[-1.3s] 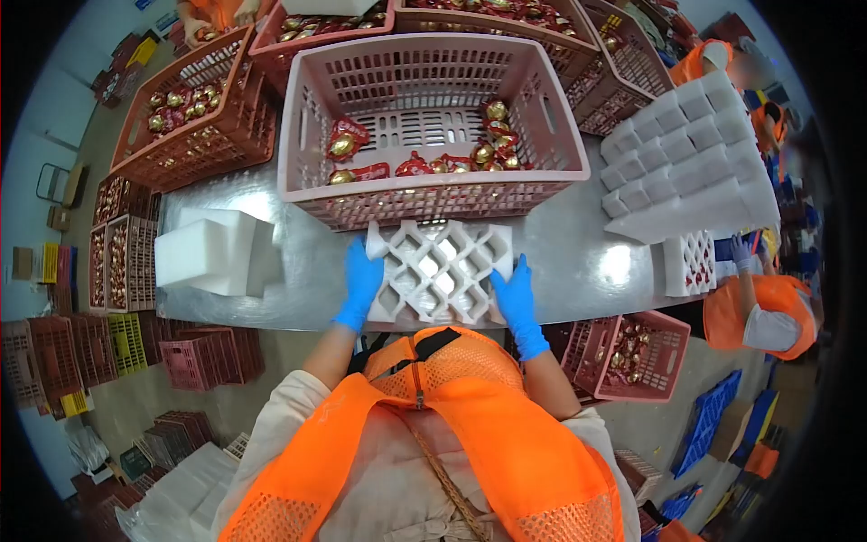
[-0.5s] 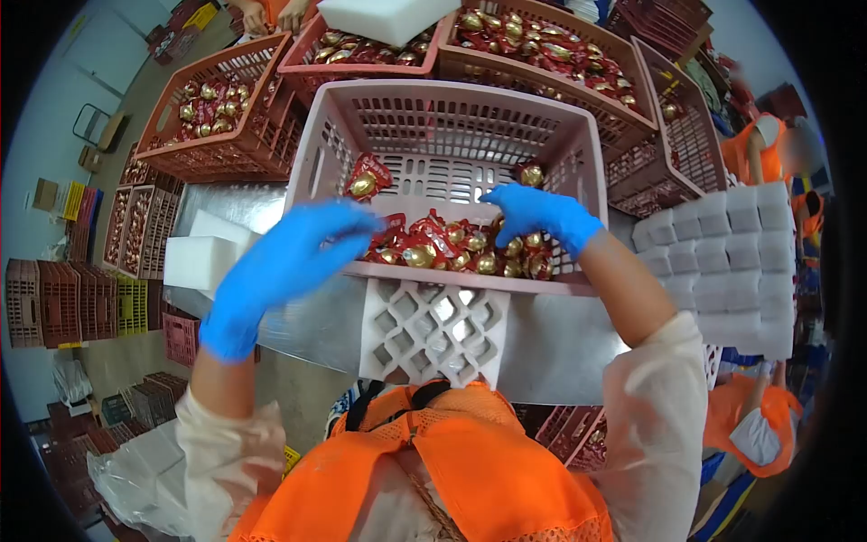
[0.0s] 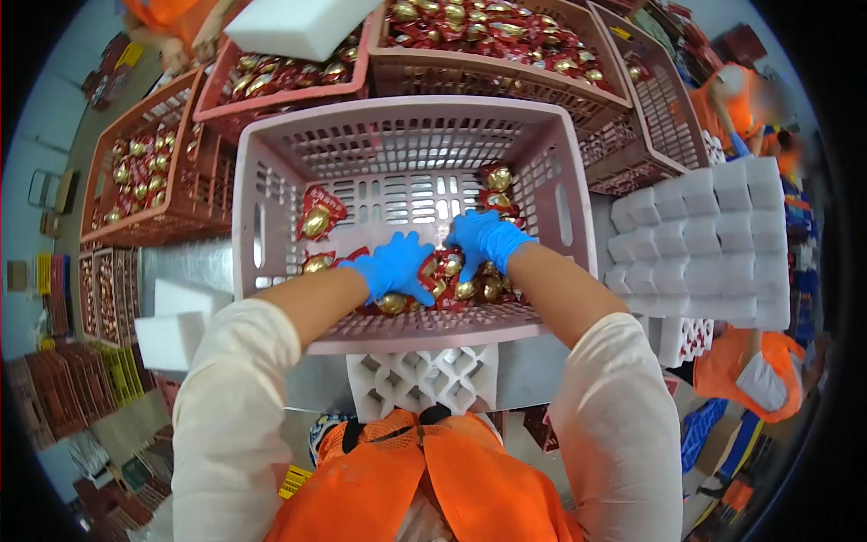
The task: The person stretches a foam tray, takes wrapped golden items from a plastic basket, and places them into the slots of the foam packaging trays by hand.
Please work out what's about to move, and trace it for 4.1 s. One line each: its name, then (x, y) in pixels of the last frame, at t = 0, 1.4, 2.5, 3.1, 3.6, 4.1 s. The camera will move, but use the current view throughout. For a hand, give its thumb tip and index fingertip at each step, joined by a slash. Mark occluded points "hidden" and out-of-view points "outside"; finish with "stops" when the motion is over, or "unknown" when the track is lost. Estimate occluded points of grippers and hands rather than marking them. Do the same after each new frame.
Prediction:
golden egg in red wrapper: (470, 255) (536, 230) (482, 397) (482, 348) (483, 342) (476, 332)
golden egg in red wrapper: (413, 275) (472, 206) (459, 435) (454, 392) stops
left hand: (427, 306)/(429, 250) (494, 218)/(510, 203) (474, 420)/(463, 381) (465, 373)/(463, 341) (465, 371)/(461, 336) (463, 371)/(458, 336)
right hand: (468, 281)/(451, 244) (551, 252)/(527, 216) (485, 413)/(493, 374) (487, 362)/(488, 343) (491, 359)/(492, 338) (468, 349)/(475, 326)

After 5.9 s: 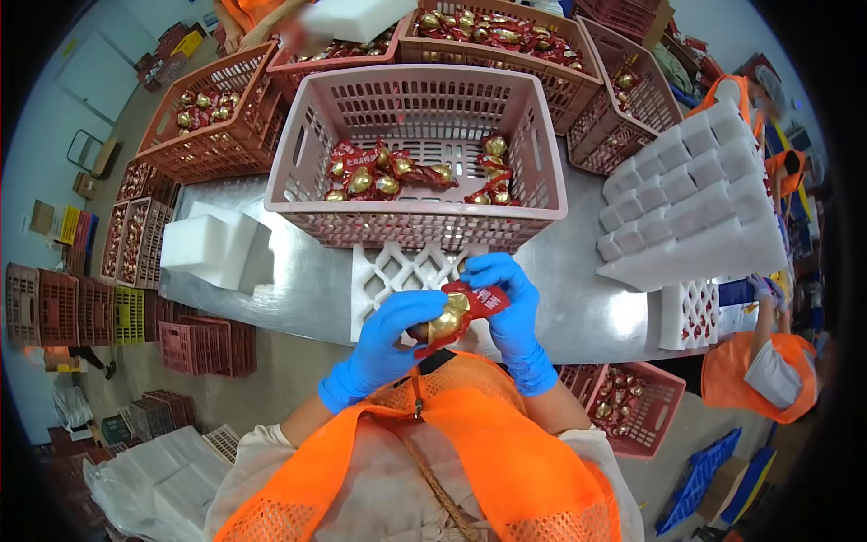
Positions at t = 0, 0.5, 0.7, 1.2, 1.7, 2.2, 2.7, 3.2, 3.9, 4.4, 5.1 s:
golden egg in red wrapper: (448, 314) (368, 310) (357, 301) (402, 345) (470, 309) (465, 308) (459, 306) stops
left hand: (439, 340)/(442, 310) (358, 317)/(382, 284) (341, 318)/(361, 278) (395, 342)/(404, 292) (439, 319)/(441, 325) (307, 394)/(300, 388) (294, 396)/(291, 385) (272, 391)/(274, 382) (242, 373)/(241, 365) (228, 385)/(227, 379) (230, 380)/(229, 374)
right hand: (463, 298)/(472, 281) (388, 293)/(393, 255) (370, 302)/(379, 259) (407, 358)/(414, 328) (477, 310)/(478, 298) (459, 316)/(454, 305) (460, 316)/(451, 304) (277, 409)/(262, 405) (280, 393)/(272, 383) (290, 407)/(285, 399) (260, 387)/(259, 380)

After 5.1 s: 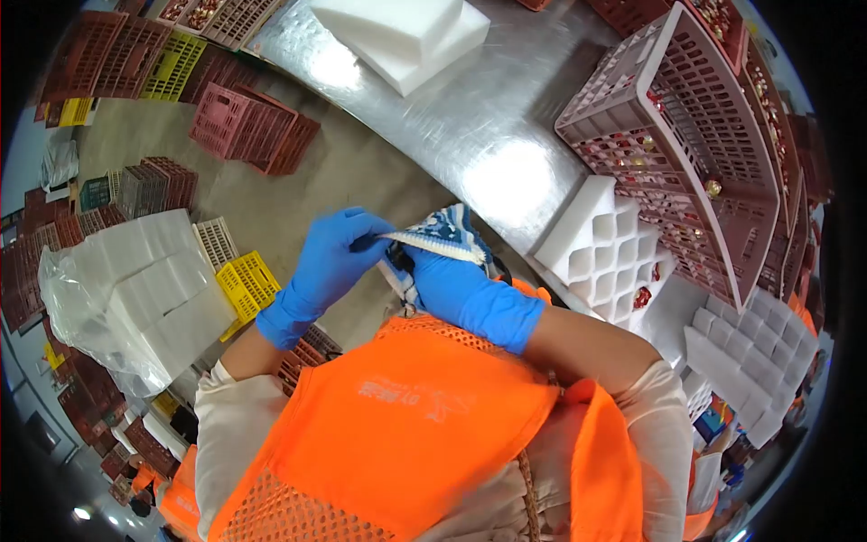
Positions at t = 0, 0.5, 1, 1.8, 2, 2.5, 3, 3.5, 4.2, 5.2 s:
left hand: (385, 242)/(388, 231) (407, 242)/(414, 234) (453, 245)/(459, 236) (449, 251)/(457, 242) (430, 246)/(439, 236) (405, 280)/(417, 268) (385, 281)/(401, 263) (397, 296)/(410, 270) (436, 276)/(441, 270) (416, 241)/(417, 232)
right hand: (407, 260)/(407, 248) (435, 290)/(429, 269) (426, 274)/(435, 257) (428, 266)/(431, 265) (431, 266)/(439, 269) (438, 325)/(438, 313) (437, 324)/(434, 313) (437, 296)/(423, 288) (413, 280)/(420, 257) (442, 304)/(439, 293)

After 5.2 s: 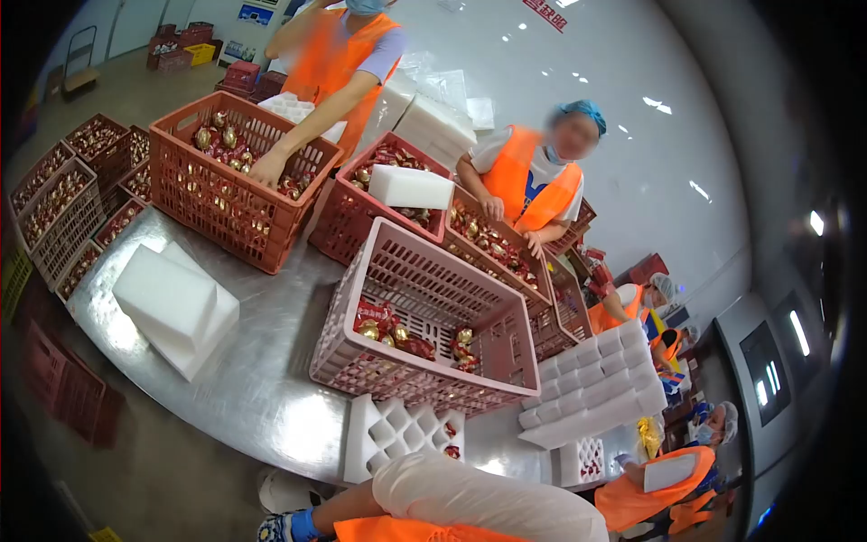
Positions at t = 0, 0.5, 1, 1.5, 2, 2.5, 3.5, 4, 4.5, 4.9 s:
small blue candy packet: hidden hidden hidden (255, 489) (270, 456) (378, 405) (494, 290) (503, 272) (505, 266) (506, 255)
small purple candy packet: hidden hidden hidden (266, 484) (284, 466) (373, 421) (475, 371) (475, 373) (475, 370) (517, 310)
left hand: (245, 502)/(242, 494) (269, 398)/(270, 394) (243, 492)/(247, 491) (208, 504)/(206, 491) (260, 463)/(258, 451) (355, 411)/(352, 407) (480, 285)/(474, 287) (492, 268)/(487, 270) (493, 260)/(489, 264) (492, 249)/(488, 251)
right hand: outside/(292, 539) outside/(258, 530) (281, 517)/(271, 512) (254, 502)/(246, 496) (291, 431)/(267, 444) (395, 398)/(361, 398) (497, 370)/(476, 354) (497, 371)/(473, 355) (501, 363)/(480, 347) (533, 321)/(521, 305)

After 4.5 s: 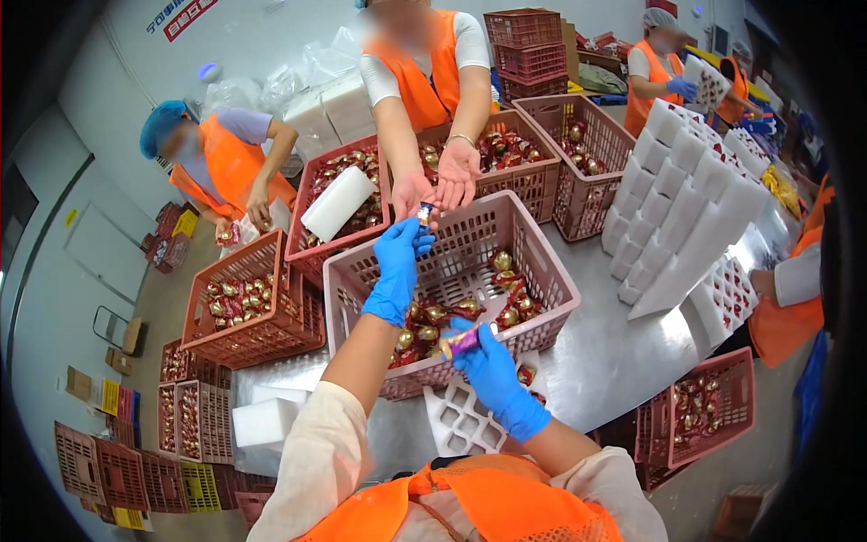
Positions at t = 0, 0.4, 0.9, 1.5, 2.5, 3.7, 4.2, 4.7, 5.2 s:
small purple candy packet: (462, 343) (501, 221) (503, 223) (510, 198) hidden hidden hidden hidden hidden
left hand: (413, 218)/(419, 220) (403, 211)/(409, 210) (379, 237)/(388, 232) (343, 313)/(352, 305) (381, 534)/(373, 523) (417, 515)/(423, 506) (471, 361)/(474, 346) (420, 503)/(421, 500) (378, 488)/(385, 488)
right hand: (489, 316)/(460, 312) (525, 219)/(505, 209) (528, 219)/(506, 211) (517, 209)/(505, 201) outside/(350, 541) (401, 518)/(400, 514) (504, 453)/(500, 444) (543, 391)/(526, 379) (494, 288)/(498, 273)

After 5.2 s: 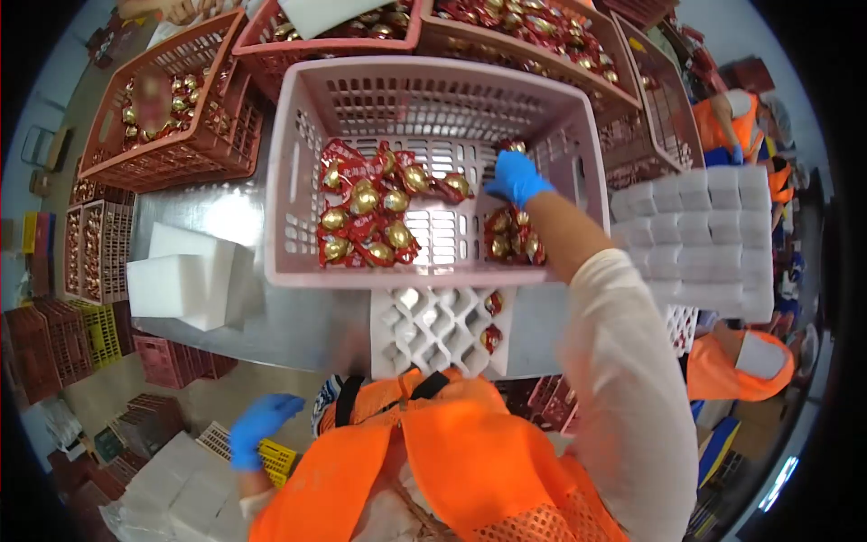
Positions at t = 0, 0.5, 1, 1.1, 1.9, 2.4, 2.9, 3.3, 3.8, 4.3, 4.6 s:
golden egg in red wrapper: (509, 187) (563, 227) (537, 377) (520, 382) (494, 383) (537, 348) (457, 371) (442, 368) (496, 316) (467, 310) (471, 321)
left hand: (301, 405)/(305, 399) (498, 183)/(499, 168) (524, 358)/(527, 341) (505, 363)/(512, 348) (470, 380)/(475, 366) (498, 318)/(524, 305) (459, 386)/(454, 339) (446, 385)/(439, 352) (452, 337)/(451, 313) (444, 340)/(453, 321) (443, 342)/(452, 324)
right hand: (493, 180)/(505, 166) (578, 208)/(567, 197) (527, 400)/(557, 336) (518, 403)/(533, 345) (501, 389)/(485, 354) (551, 337)/(534, 289) (475, 366)/(458, 346) (443, 379)/(454, 348) (488, 330)/(496, 306) (462, 316)/(472, 306) (472, 340)/(474, 327)

